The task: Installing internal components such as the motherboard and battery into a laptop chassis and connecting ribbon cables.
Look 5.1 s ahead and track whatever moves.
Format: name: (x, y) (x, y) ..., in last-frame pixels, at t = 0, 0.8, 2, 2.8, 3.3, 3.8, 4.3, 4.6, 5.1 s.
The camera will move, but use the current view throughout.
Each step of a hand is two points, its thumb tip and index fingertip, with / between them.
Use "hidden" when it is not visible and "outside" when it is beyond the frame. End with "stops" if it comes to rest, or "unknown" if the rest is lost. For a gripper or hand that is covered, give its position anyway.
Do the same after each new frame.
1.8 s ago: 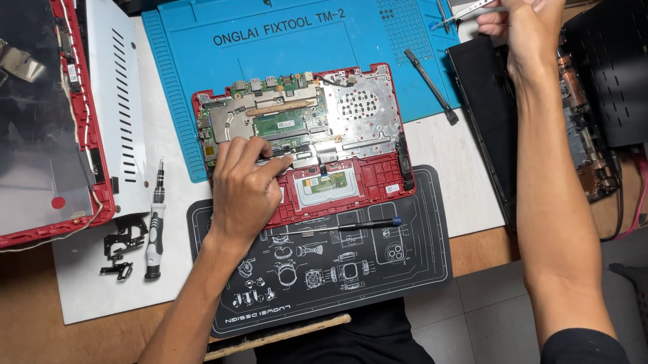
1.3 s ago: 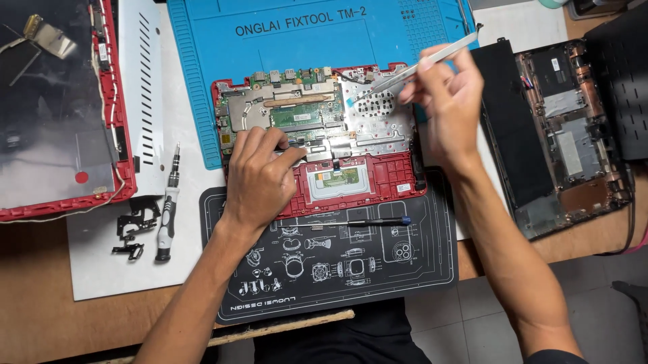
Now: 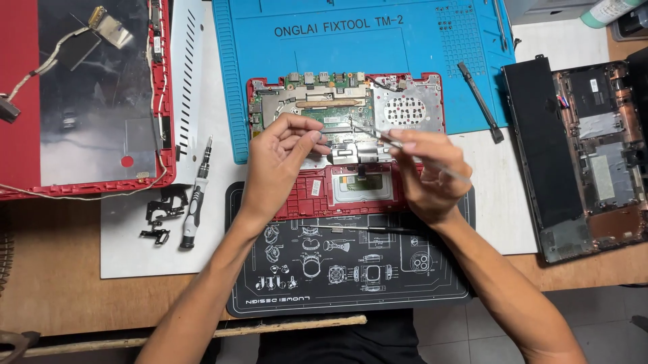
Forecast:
silver metal tweezers: (407, 149) (359, 189) (359, 196) (360, 193) (361, 192) (362, 192) (454, 174) (470, 87) (457, 104)
small blue tape piece: (350, 120) (314, 140) (329, 146) stops
left hand: (317, 135)/(323, 127) (308, 134)/(314, 120) (324, 154)/(325, 128) (321, 151)/(324, 132) (322, 150)/(323, 134) (320, 152)/(328, 150) (317, 149)/(331, 136) (303, 141)/(319, 128) (287, 133)/(304, 122)
right hand: (391, 150)/(408, 150) (364, 196)/(350, 198) (363, 195)/(356, 204) (362, 193)/(356, 200) (361, 192)/(358, 199) (362, 192)/(358, 199) (439, 159)/(436, 140) (473, 102)/(473, 77) (457, 111)/(463, 88)

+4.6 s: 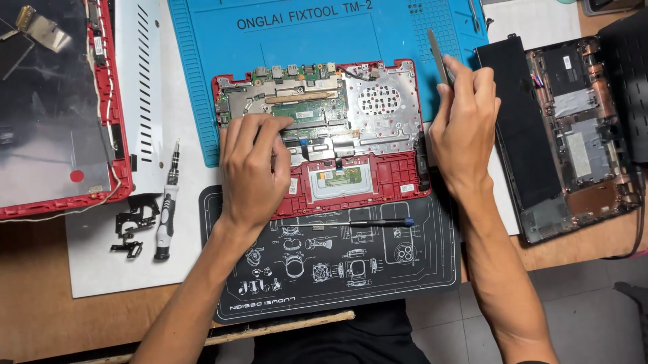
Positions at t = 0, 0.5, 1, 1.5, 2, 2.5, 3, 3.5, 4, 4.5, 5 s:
silver metal tweezers: (441, 71) (431, 89) (432, 99) stops
left hand: (273, 138)/(289, 123) (256, 131)/(273, 118) (259, 135)/(279, 124) (309, 164)/(320, 158) (315, 163)/(324, 155) (312, 159)/(322, 150) (314, 165)/(326, 155) (310, 161)/(325, 149) (309, 157)/(324, 149) (308, 153)/(315, 156) (316, 166)/(325, 154)
right hand: (446, 86)/(445, 60) (432, 96)/(437, 72) (419, 93)/(413, 67) (347, 158)/(348, 149) (345, 155)/(344, 147) (355, 164)/(355, 159) (357, 164)/(357, 166) (360, 156)/(352, 153) stops

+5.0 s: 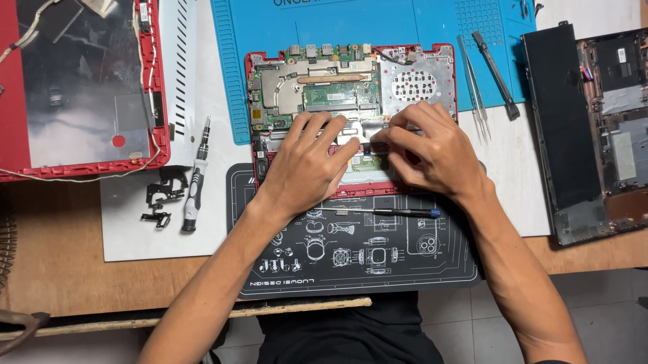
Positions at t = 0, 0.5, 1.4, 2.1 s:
left hand: (345, 151)/(355, 139) (348, 151)/(359, 141) (347, 151)/(353, 147) (343, 142)/(344, 150)
right hand: (390, 146)/(385, 143) (382, 142)/(379, 138) (383, 134)/(383, 134) (377, 146)/(382, 141)

